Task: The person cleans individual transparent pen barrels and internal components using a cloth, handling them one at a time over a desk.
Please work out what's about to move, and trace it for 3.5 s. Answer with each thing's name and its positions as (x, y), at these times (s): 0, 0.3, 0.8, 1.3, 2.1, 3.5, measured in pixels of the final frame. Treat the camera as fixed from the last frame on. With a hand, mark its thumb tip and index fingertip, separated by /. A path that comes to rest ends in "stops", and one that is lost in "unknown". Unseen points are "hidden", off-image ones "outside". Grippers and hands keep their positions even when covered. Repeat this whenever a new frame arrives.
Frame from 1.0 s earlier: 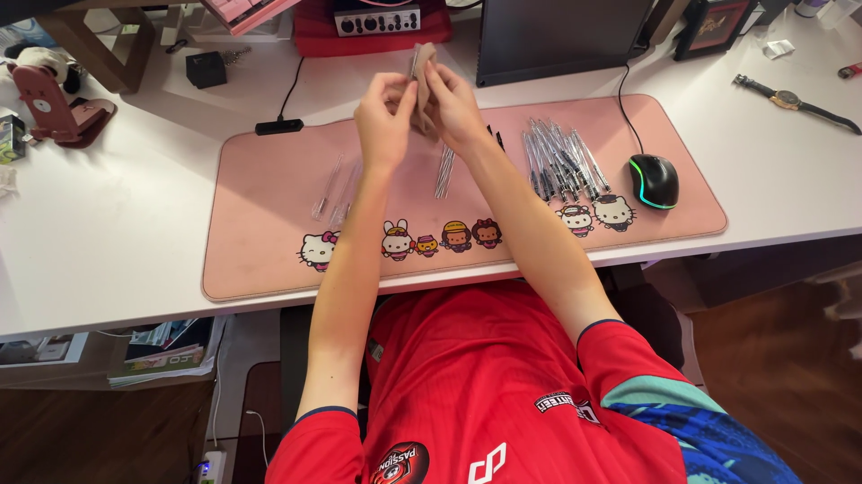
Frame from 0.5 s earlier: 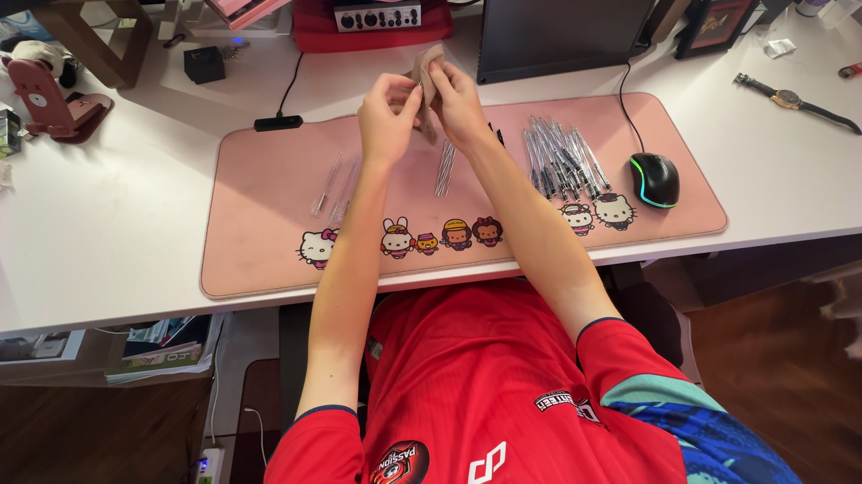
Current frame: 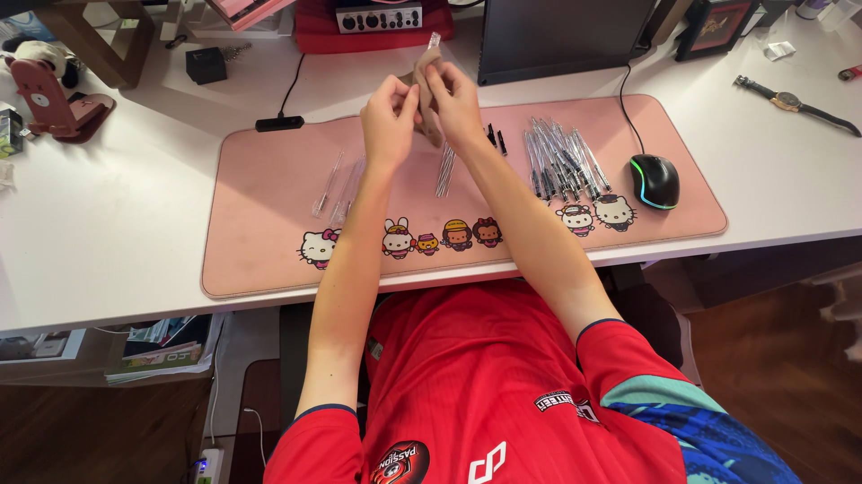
transparent pen barrel: (430, 52) (425, 82) (431, 56) (427, 78) hidden (432, 87)
right hand: (427, 67)/(430, 87) (445, 54)/(440, 77) (429, 67)/(421, 74) (452, 54)/(446, 68) (462, 47)/(452, 71) (456, 63)/(453, 75)

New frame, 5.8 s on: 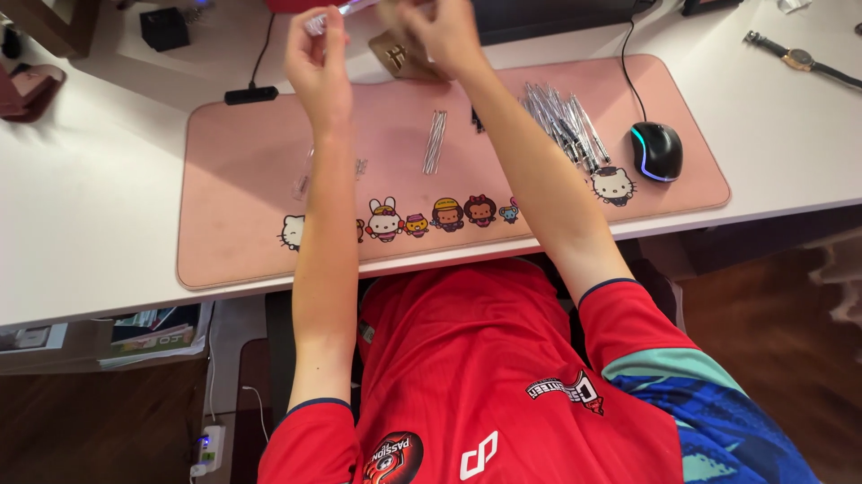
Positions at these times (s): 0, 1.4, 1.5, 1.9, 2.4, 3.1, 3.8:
transparent pen barrel: (342, 12) (374, 71) (391, 85) (410, 92) (408, 88) (402, 83) (396, 82)
left hand: (332, 11)/(336, 19) (376, 32)/(390, 38) (401, 43)/(413, 50) (426, 65)/(433, 76) (421, 62)/(430, 71) (415, 56)/(424, 68) (411, 56)/(419, 65)
right hand: (395, 24)/(397, 16) (411, 69)/(402, 64) (429, 46)/(422, 43) (445, 25)/(446, 25) (432, 38)/(432, 37) (428, 43)/(419, 39) (456, 4)/outside

